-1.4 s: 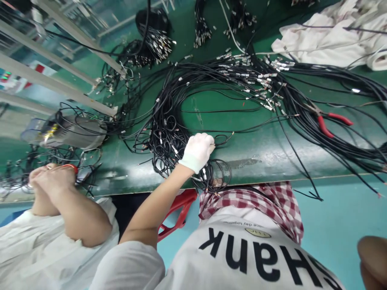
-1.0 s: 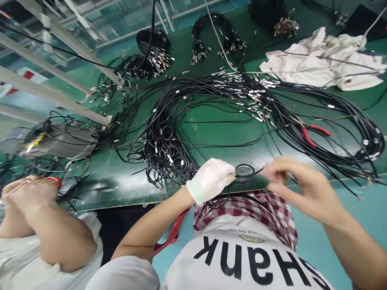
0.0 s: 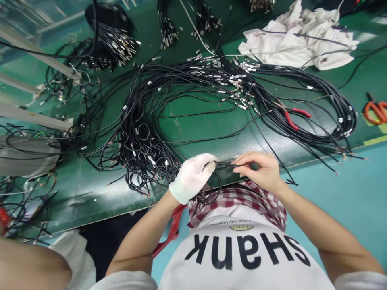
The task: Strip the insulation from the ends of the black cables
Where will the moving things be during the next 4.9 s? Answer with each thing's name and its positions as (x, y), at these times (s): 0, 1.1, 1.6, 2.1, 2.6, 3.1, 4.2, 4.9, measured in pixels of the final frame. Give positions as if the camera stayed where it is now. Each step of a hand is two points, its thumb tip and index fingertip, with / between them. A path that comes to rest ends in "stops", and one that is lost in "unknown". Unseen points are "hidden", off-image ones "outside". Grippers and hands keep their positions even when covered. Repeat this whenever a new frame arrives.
red-handled pliers: (291, 115) (291, 115) (291, 115) (291, 115) (291, 115) (291, 115) (289, 113) (279, 181)
thin black cable: (225, 164) (224, 156) (231, 150) (218, 144) (247, 159) (243, 180) (229, 173) (244, 179)
left hand: (212, 163)/(218, 163) (208, 159)/(212, 159) (193, 150)/(197, 150) (171, 140)/(168, 143) (235, 163)/(239, 159) (230, 175)/(231, 176) (240, 172)/(246, 170) (241, 178)/(245, 181)
right hand: (234, 171)/(237, 167) (238, 154)/(233, 149) (274, 153)/(271, 152) (267, 153)/(261, 152) (257, 169)/(254, 157) (256, 185)/(251, 184) (284, 128)/(286, 108) (276, 191)/(265, 176)

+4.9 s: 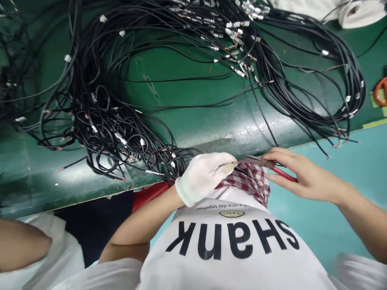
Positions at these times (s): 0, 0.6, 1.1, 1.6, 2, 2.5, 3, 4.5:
red-handled pliers: (275, 168) (271, 180) (271, 181) (269, 182) (268, 188) (266, 187) (267, 188) (277, 217)
thin black cable: (236, 164) (236, 173) (235, 174) (235, 175) (235, 173) (235, 174) (234, 176) (236, 208)
left hand: (232, 164)/(237, 167) (232, 175)/(236, 176) (232, 174)/(234, 177) (232, 175)/(233, 178) (233, 177)/(233, 181) (232, 179)/(232, 183) (231, 179)/(234, 181) (236, 205)/(228, 213)
right hand: (270, 178)/(260, 161) (267, 188)/(259, 172) (268, 190)/(258, 174) (266, 192)/(257, 177) (267, 203)/(258, 189) (263, 194)/(258, 183) (265, 191)/(259, 183) (273, 219)/(275, 222)

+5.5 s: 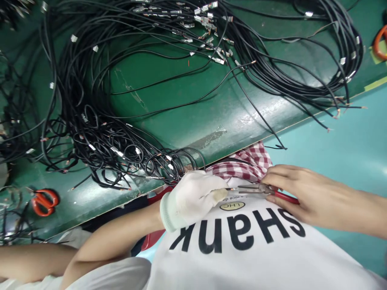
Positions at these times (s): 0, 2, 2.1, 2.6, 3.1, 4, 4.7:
red-handled pliers: (273, 193) (299, 165) (296, 161) (292, 158) (285, 158) (282, 160) (282, 159)
thin black cable: (230, 189) (202, 145) (202, 141) (248, 145) (245, 151) (242, 157) (241, 156)
left hand: (227, 187)/(222, 198) (155, 138)/(156, 139) (159, 135)/(159, 136) (244, 147)/(244, 148) (241, 154)/(242, 154) (239, 156)/(241, 159) (240, 157)/(241, 159)
right hand: (270, 197)/(264, 193) (296, 172)/(296, 175) (291, 166)/(291, 171) (289, 163)/(281, 159) (283, 161)/(276, 155) (284, 161)/(278, 159) (282, 160)/(278, 158)

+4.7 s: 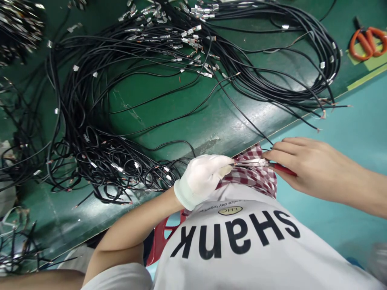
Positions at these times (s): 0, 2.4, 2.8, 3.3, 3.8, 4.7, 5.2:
red-handled pliers: (270, 165) hidden (299, 87) (285, 73) stops
thin black cable: (232, 164) (213, 124) (228, 97) (234, 72) (222, 109) (227, 114) (229, 114)
left hand: (231, 166)/(233, 166) (182, 137)/(181, 117) (219, 109)/(222, 115) (221, 93)/(225, 95) (222, 118)/(214, 137) (228, 124)/(228, 136) (230, 124)/(230, 134)

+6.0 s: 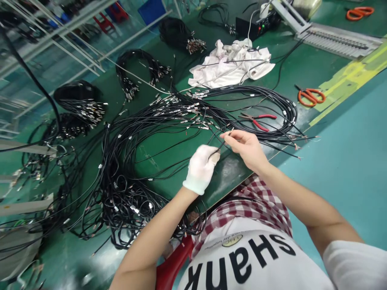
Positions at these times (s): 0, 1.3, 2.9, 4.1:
thin black cable: (220, 147) (209, 151) hidden (175, 191)
left hand: (217, 153)/(219, 152) (207, 161)/(205, 160) (167, 211)/(170, 209) (152, 194)/(158, 188)
right hand: (225, 138)/(221, 139) (211, 144)/(211, 141) unknown

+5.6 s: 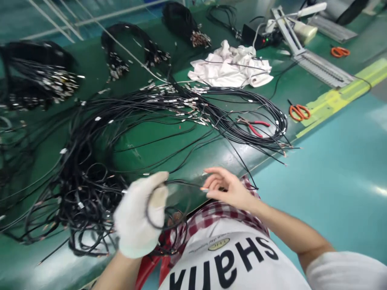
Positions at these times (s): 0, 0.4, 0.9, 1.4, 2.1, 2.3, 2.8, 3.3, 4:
thin black cable: (180, 183) (198, 186) (219, 194) (266, 162) (299, 117) (297, 112) (295, 116) (242, 104) (231, 103)
right hand: (209, 194)/(206, 173) (209, 194)/(204, 183) (245, 168)/(247, 157) (276, 131)/(270, 134) (286, 84)/(280, 90) (285, 79)/(279, 86) (281, 87)/(271, 97) (242, 106)/(244, 100) (234, 108)/(232, 103)

